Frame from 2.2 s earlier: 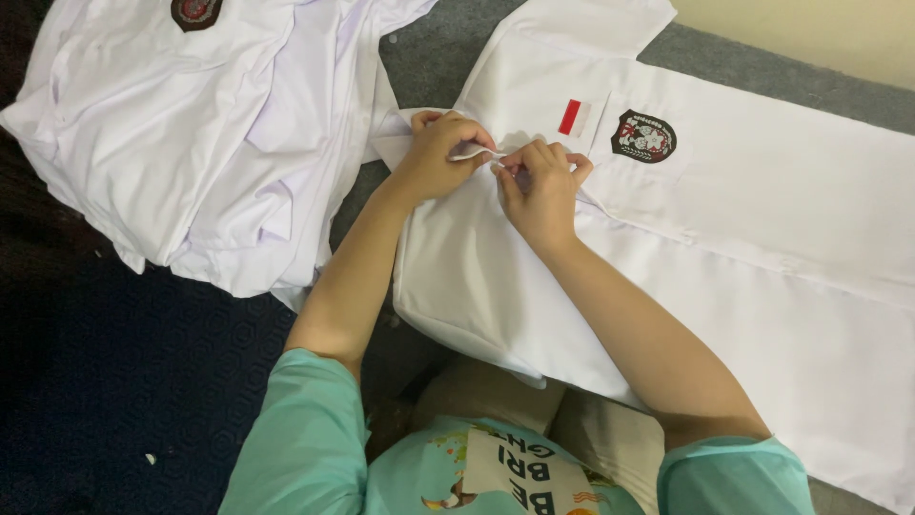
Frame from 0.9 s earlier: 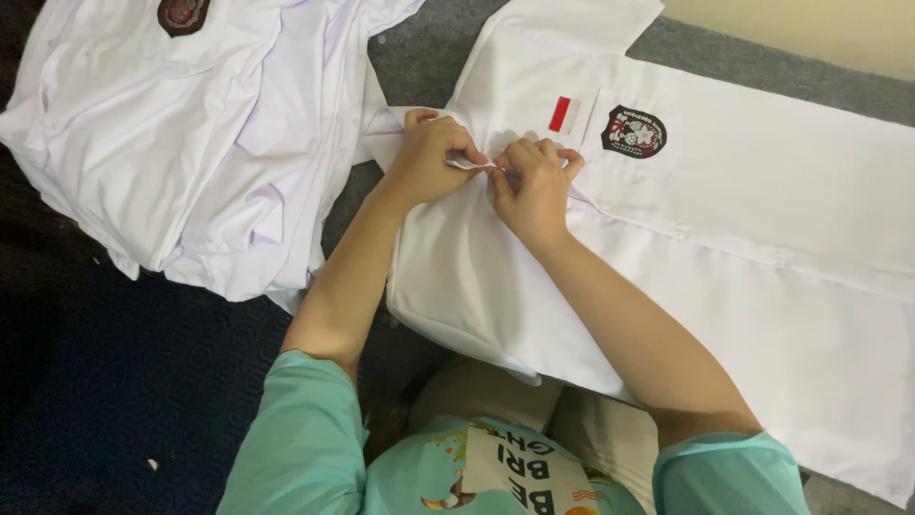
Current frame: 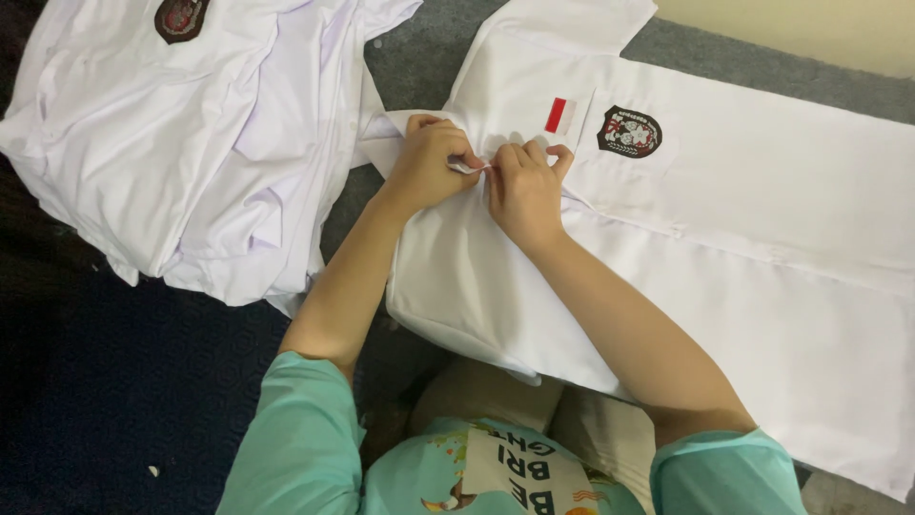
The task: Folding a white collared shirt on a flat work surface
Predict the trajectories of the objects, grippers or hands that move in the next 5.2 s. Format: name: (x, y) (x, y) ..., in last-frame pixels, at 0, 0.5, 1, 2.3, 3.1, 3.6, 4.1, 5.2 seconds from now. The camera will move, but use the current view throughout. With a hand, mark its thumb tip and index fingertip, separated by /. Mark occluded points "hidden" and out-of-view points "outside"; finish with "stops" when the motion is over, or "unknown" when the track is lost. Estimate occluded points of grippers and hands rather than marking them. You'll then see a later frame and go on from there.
left hand: (481, 178)/(473, 170) (484, 175)/(475, 170) (486, 178)/(477, 168) (484, 169)/(481, 162) (479, 178)/(485, 167) (382, 135)/(386, 103) (434, 117)/(409, 104) (427, 126)/(421, 112)
right hand: (491, 168)/(497, 171) (492, 168)/(494, 167) (491, 162)/(490, 171) (493, 171)/(495, 162) (500, 168)/(504, 168) (496, 174)/(495, 164) (494, 179)/(497, 185) (496, 193)/(475, 170)

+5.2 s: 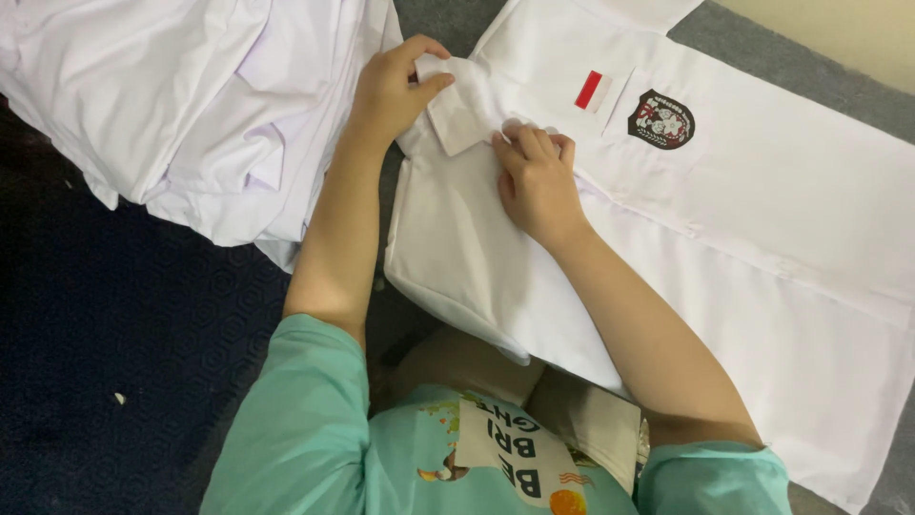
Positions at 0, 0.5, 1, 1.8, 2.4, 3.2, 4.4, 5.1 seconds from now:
left hand: (450, 81)/(446, 64) (449, 70)/(421, 45) (440, 68)/(411, 54) (501, 111)/(475, 44) (490, 114)/(466, 44) (548, 165)/(554, 154) (549, 163)/(549, 159) (555, 162)/(557, 157)
right hand: (512, 165)/(494, 137) (515, 159)/(500, 143) (512, 171)/(495, 138) (816, 238)/(856, 215) (844, 250)/(894, 229) (560, 191)/(561, 185) (548, 181)/(553, 176) (549, 179)/(558, 178)

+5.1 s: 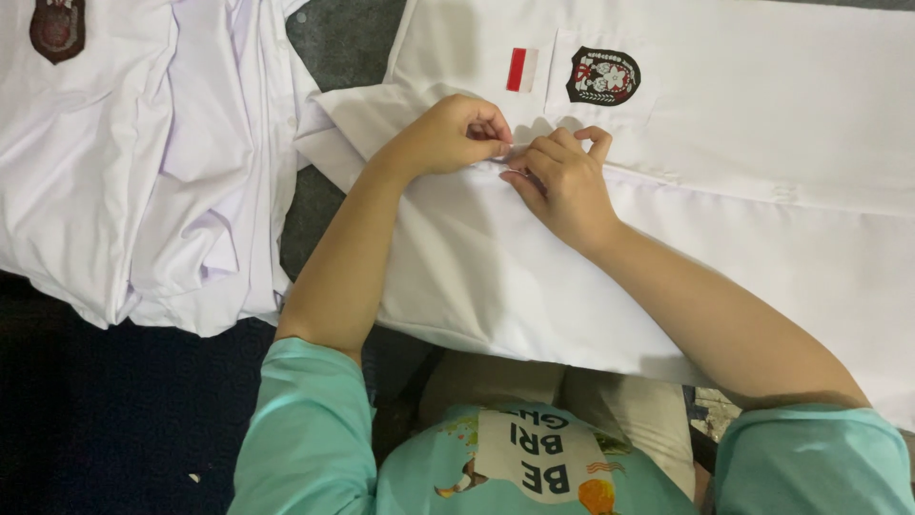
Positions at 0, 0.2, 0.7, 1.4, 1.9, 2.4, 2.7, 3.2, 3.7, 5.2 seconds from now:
left hand: (509, 154)/(509, 147) (504, 151)/(507, 154) (507, 154)/(510, 159) (509, 173)/(508, 168) (503, 172)/(511, 163) (512, 166)/(506, 159) (500, 164)/(498, 161) (501, 164)/(496, 160) (498, 164)/(498, 163) (391, 43)/(373, 60)
right hand: (506, 173)/(516, 169) (506, 162)/(514, 165) (508, 163)/(516, 167) (516, 157)/(530, 170) (520, 152)/(530, 163) (522, 152)/(531, 160) (523, 151)/(527, 158) (525, 156)/(520, 158) (520, 155)/(520, 161) (538, 182)/(527, 133)

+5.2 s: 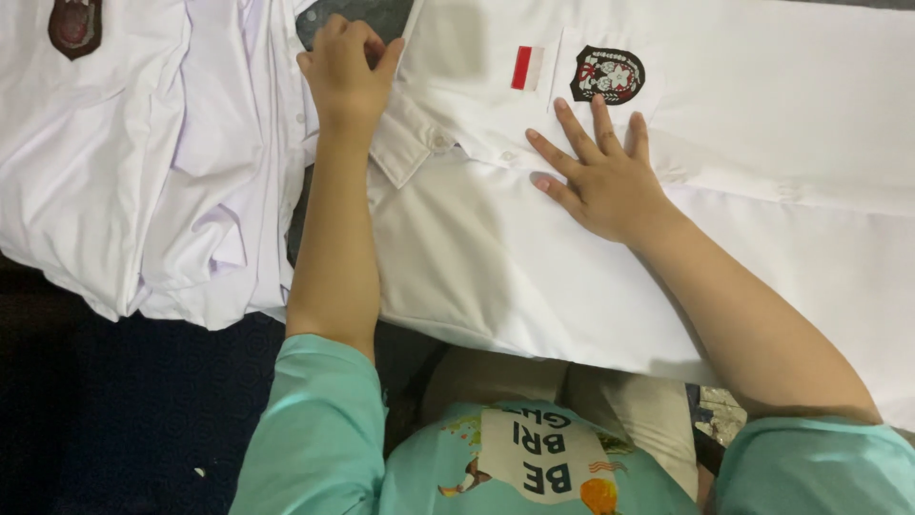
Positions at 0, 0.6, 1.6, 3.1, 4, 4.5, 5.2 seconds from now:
left hand: (397, 43)/(379, 60) (453, 164)/(433, 69) (509, 176)/(504, 162) (578, 174)/(575, 161) (580, 147)/(583, 144) (584, 150)/(588, 143) (584, 155)/(587, 151)
right hand: (542, 181)/(531, 133) (520, 200)/(509, 145) (528, 186)/(522, 168) (606, 164)/(618, 155) (579, 186)/(576, 177) (590, 175)/(593, 172) (591, 166)/(598, 169)

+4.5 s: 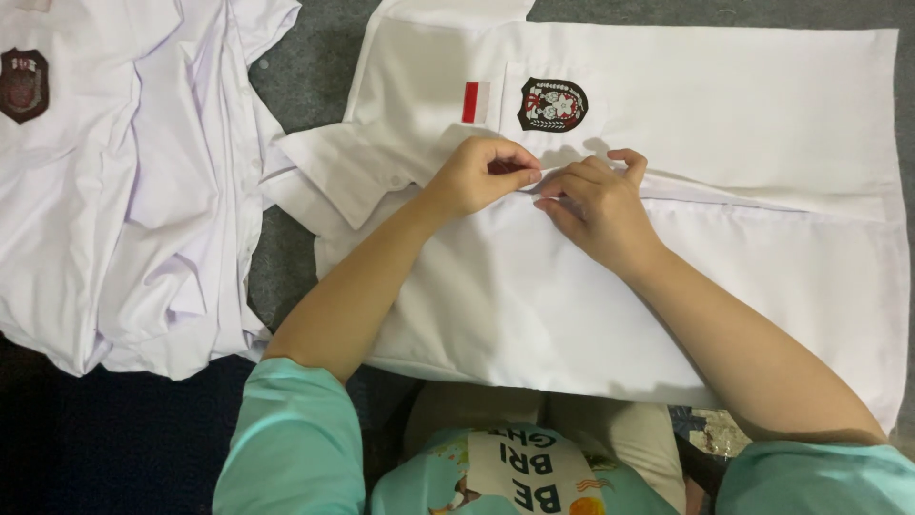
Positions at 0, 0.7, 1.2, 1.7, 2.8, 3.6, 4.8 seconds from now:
left hand: (538, 177)/(541, 170) (537, 182)/(540, 178) (539, 187)/(543, 180) (534, 201)/(537, 182) (532, 197)/(532, 184) (518, 206)/(525, 187) (363, 71)/(354, 98)
right hand: (545, 201)/(547, 198) (545, 193)/(551, 195) (544, 188)/(555, 194) (549, 190)/(557, 193) (549, 185)/(552, 188) (606, 216)/(601, 202) (884, 135)/(901, 159)

